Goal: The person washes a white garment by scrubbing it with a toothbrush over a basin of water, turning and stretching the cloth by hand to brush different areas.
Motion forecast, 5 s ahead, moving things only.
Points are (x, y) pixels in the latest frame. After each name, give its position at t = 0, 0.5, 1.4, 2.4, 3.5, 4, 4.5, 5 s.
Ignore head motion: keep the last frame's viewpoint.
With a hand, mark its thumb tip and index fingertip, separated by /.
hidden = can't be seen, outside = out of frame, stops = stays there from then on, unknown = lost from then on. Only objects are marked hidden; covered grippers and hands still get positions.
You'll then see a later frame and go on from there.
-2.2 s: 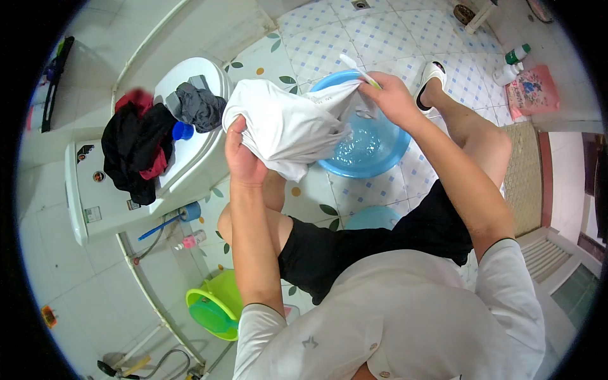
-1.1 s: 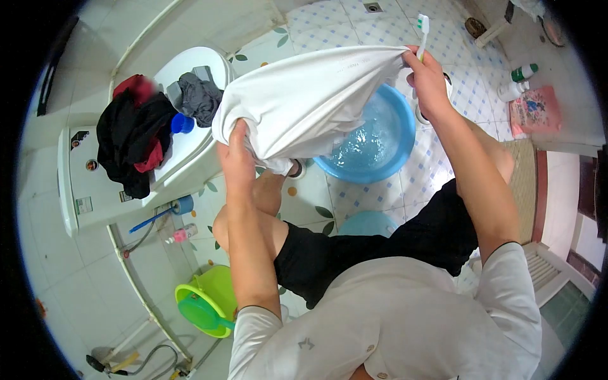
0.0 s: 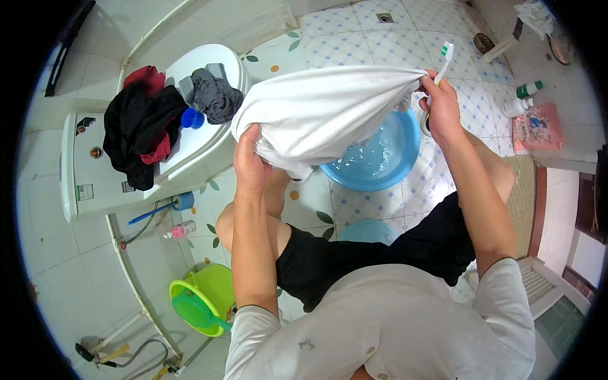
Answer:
white garment: (317, 114) (337, 120) (338, 124) (330, 137) (331, 140) (324, 137) stops
white and green toothbrush: (439, 75) (445, 78) (448, 105) (412, 126) (416, 121) (378, 127) (356, 130) (346, 140)
left hand: (252, 126)/(263, 109) (284, 119)/(298, 118) (293, 134)/(310, 119) (297, 136)/(318, 120) (290, 129)/(318, 115) (292, 128)/(320, 113) unknown
right hand: (424, 76)/(417, 73) (430, 75)/(423, 72) (435, 102)/(428, 99) (402, 133)/(399, 135) (405, 125)/(402, 124) (378, 140)/(381, 142) (361, 139)/(368, 146) (352, 148)/(358, 153)

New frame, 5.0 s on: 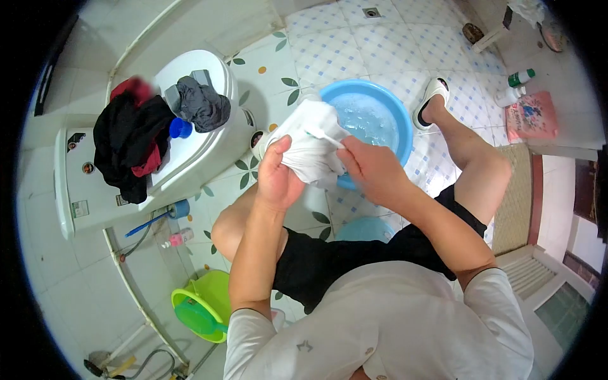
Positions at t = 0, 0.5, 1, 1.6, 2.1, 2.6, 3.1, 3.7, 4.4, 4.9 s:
white garment: (310, 142) (311, 143) (312, 143) (305, 141) (299, 141) (299, 142) (300, 142) (297, 143) (305, 138) (298, 144)
white and green toothbrush: (335, 142) (339, 123) (349, 114) (337, 130) (338, 149) (335, 134) (341, 116) (338, 123) (375, 104) (352, 122)
right hand: (342, 151)/(349, 155) (343, 134)/(350, 137) (351, 125)/(357, 130) (341, 141)/(349, 145) (340, 159)/(346, 159) (338, 145)/(344, 146) (346, 129)/(350, 131) (341, 136)/(351, 137) (365, 107)/(362, 109) (342, 131)/(334, 120)

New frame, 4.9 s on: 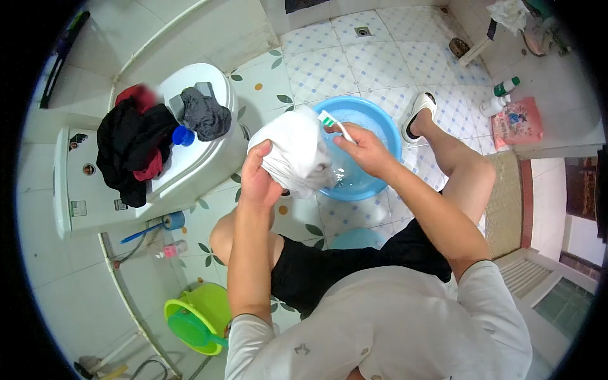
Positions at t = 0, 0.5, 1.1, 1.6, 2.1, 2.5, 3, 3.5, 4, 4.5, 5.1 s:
white garment: (296, 150) (292, 153) (312, 157) (311, 145) (317, 136) (311, 138) (302, 157) (305, 153) (311, 135) (300, 134) (302, 138)
white and green toothbrush: (344, 131) (344, 132) (381, 144) (398, 98) (309, 74) (277, 69) (346, 113) (368, 122) (358, 63) (357, 84) (359, 83)
left hand: (265, 143)/(289, 127) (258, 147)/(282, 130) (260, 142)/(276, 129) (261, 134)/(272, 127) (314, 154)/(310, 144) (319, 150)/(321, 144) (277, 137)/(297, 132) (271, 135)/(290, 127) (281, 136)/(282, 130) (274, 132)/(273, 120) (263, 129)/(266, 122)
right hand: (335, 139)/(328, 130) (328, 144)/(329, 147) (371, 165)/(373, 156) (385, 107)/(385, 107) (294, 100)/(293, 99) (278, 91)/(279, 80) (334, 120)/(341, 136) (350, 132)/(349, 138) (353, 72)/(355, 71) (358, 92)/(361, 91) (350, 95)/(351, 100)

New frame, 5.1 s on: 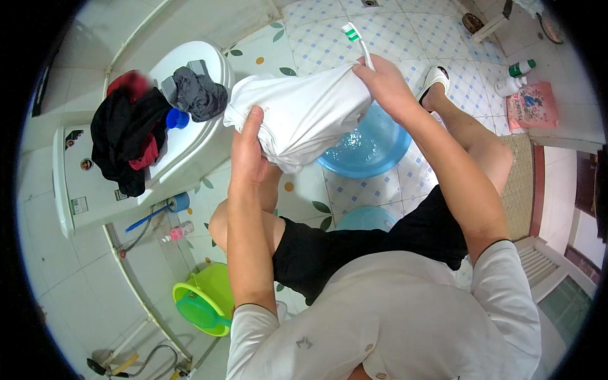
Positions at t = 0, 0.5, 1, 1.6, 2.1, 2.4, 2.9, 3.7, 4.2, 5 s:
white garment: (302, 114) (296, 109) (306, 121) (315, 127) (303, 136) (304, 134) (316, 122) (297, 127) (300, 117) (322, 142)
white and green toothbrush: (366, 52) (378, 66) (383, 71) (292, 58) (336, 111) (365, 94) (375, 42) (367, 65) (373, 68) (273, 79)
left hand: (258, 106)/(262, 98) (264, 115)/(255, 99) (271, 114)/(270, 103) (301, 131)/(300, 116) (276, 126)/(297, 113) (269, 124)/(291, 111) (271, 122)/(287, 112) (248, 117)/(272, 105) (252, 115)/(269, 104) (309, 134)/(303, 130)
right hand: (356, 65)/(358, 70) (365, 76)/(367, 73) (369, 81)/(367, 77) (291, 76)/(288, 71) (327, 122)/(323, 122) (353, 103)/(353, 102) (366, 56)/(367, 55) (362, 82)/(363, 82) (367, 84)/(367, 86) (277, 89)/(275, 85)

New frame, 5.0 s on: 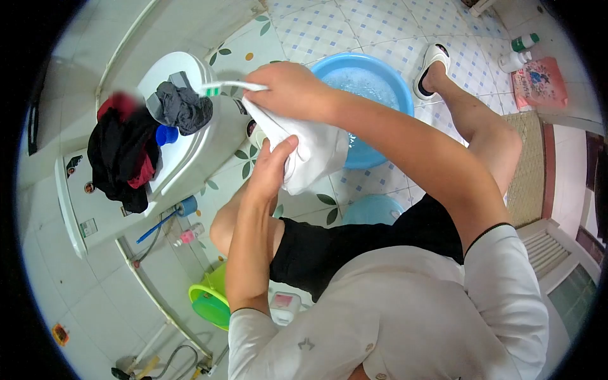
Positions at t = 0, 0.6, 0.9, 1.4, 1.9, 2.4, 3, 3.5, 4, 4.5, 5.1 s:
white garment: (309, 144) (298, 126) (282, 127) (273, 128) (267, 126) (266, 128) (266, 137) (265, 140) (282, 126) (304, 104) (307, 113)
white and green toothbrush: (247, 86) (345, 103) (356, 101) (337, 103) (379, 108) (353, 176) (329, 114) (323, 107) (402, 39) (402, 6) (398, 10)
left hand: (293, 138)/(291, 131) (290, 140)/(293, 117) (234, 131)/(255, 106) (220, 132)/(247, 104) (207, 134)/(229, 105) (199, 137)/(225, 106) (197, 140)/(220, 116) (202, 140)/(225, 119) (200, 141)/(228, 110) (203, 137)/(232, 108) (215, 129)/(240, 107)
right hand: (251, 97)/(251, 92) (335, 113)/(333, 124) (340, 112)/(338, 118) (324, 118)/(318, 122) (360, 121)/(361, 122) (346, 176)/(347, 174) (321, 125)/(315, 130) (314, 122)/(312, 121) (387, 42)/(385, 47) (396, 18)/(396, 26) (386, 25)/(380, 29)

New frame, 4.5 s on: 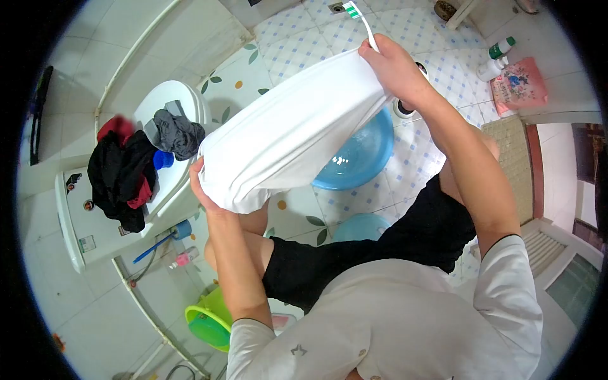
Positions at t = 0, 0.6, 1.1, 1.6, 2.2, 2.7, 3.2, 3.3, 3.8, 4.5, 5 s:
white garment: (285, 131) (287, 139) (277, 169) (269, 165) (262, 165) (265, 160) (276, 152) (277, 149) (276, 144) (265, 147) (239, 165)
white and green toothbrush: (369, 33) (363, 39) (244, 108) (329, 132) (319, 148) (372, 118) (430, 75) (432, 74) (431, 80) (441, 89) (397, 141)
left hand: (198, 162)/(223, 136) (208, 155)/(230, 135) (267, 157)/(269, 141) (239, 150)/(257, 135) (223, 150)/(244, 133) (209, 149)/(231, 132) (182, 157)/(204, 138) (180, 159)/(201, 139) (177, 159)/(194, 144) (172, 163)/(189, 147) (167, 176)/(182, 151)
right hand: (363, 46)/(365, 53) (353, 54)/(349, 58) (241, 132)/(236, 128) (319, 147)/(312, 139) (308, 174)/(308, 166) (357, 123)/(354, 132) (415, 78)/(410, 86) (418, 77)/(412, 85) (419, 83)/(412, 89) (428, 91)/(422, 96) (387, 146)/(385, 151)

